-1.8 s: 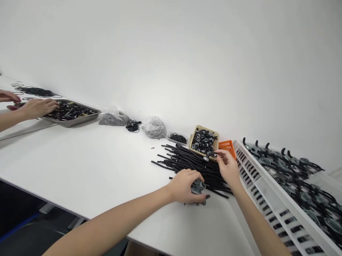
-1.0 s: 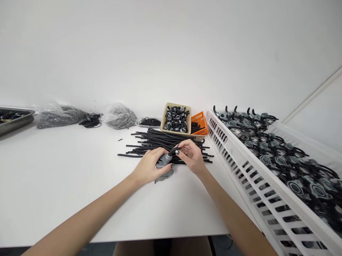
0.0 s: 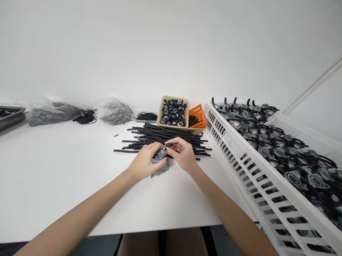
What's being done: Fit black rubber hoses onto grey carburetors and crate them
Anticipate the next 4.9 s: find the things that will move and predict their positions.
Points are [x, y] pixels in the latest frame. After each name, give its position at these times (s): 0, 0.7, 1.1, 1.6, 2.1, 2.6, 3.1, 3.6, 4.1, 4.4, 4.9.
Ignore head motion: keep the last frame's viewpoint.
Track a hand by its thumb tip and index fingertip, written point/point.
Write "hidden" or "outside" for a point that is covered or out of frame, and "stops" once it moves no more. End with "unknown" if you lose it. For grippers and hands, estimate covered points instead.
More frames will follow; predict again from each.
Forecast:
right hand: [165, 149]/[165, 144] [167, 151]/[166, 144] [169, 154]/[165, 145] [166, 155]/[163, 149] [164, 152]/[162, 151] [166, 154]/[170, 150] [162, 157]/[161, 151] [166, 153]/[168, 150] [167, 156]/[170, 151] [165, 156]/[162, 150] [160, 158]/[167, 151]

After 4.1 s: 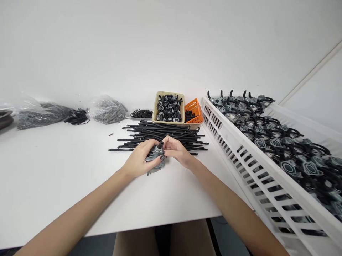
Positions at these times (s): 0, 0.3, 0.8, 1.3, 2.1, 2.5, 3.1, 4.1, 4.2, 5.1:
right hand: [162, 153]/[165, 148] [160, 153]/[158, 147] [156, 156]/[162, 148] [159, 153]/[166, 148] [160, 151]/[159, 147] [160, 150]/[155, 148] [158, 152]/[156, 148] [159, 150]/[156, 148] [158, 150]/[156, 148] [156, 152]/[159, 147]

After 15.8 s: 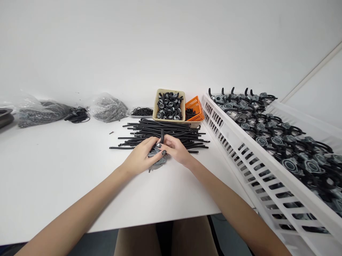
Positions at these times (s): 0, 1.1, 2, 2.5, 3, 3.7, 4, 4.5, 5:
left hand: [163, 151]/[160, 149] [163, 151]/[159, 149] [163, 150]/[161, 148] [163, 151]/[159, 150] [162, 151]/[162, 147] [162, 152]/[160, 149] [162, 153]/[161, 145] [161, 152]/[162, 141] [161, 154]/[162, 140]

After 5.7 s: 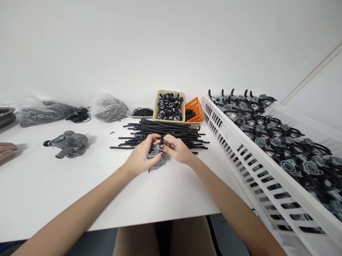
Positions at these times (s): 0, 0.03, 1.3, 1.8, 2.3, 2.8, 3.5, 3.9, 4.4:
grey carburetor: [157, 156] [157, 156] [156, 159] [159, 158] [155, 147] [138, 134] [130, 129] [133, 131] [146, 140]
metal cap with curved black tube: [161, 142] [162, 142] [161, 146] [161, 142] [154, 124] [129, 113] [117, 108] [124, 111] [143, 120]
black rubber hose: hidden hidden hidden hidden hidden hidden [182, 152] [198, 130] [202, 144]
left hand: [161, 154]/[161, 138] [161, 153]/[161, 138] [161, 155]/[160, 134] [153, 147]/[159, 129] [145, 132]/[158, 132] [126, 123]/[143, 127] [116, 120]/[131, 122] [128, 123]/[127, 121] [144, 133]/[142, 126]
right hand: [156, 149]/[157, 149] [157, 148]/[157, 149] [159, 148]/[156, 147] [159, 148]/[157, 148] [172, 133]/[172, 139] [172, 153]/[169, 154] [173, 145]/[172, 145] [188, 124]/[187, 118] [163, 140]/[164, 144]

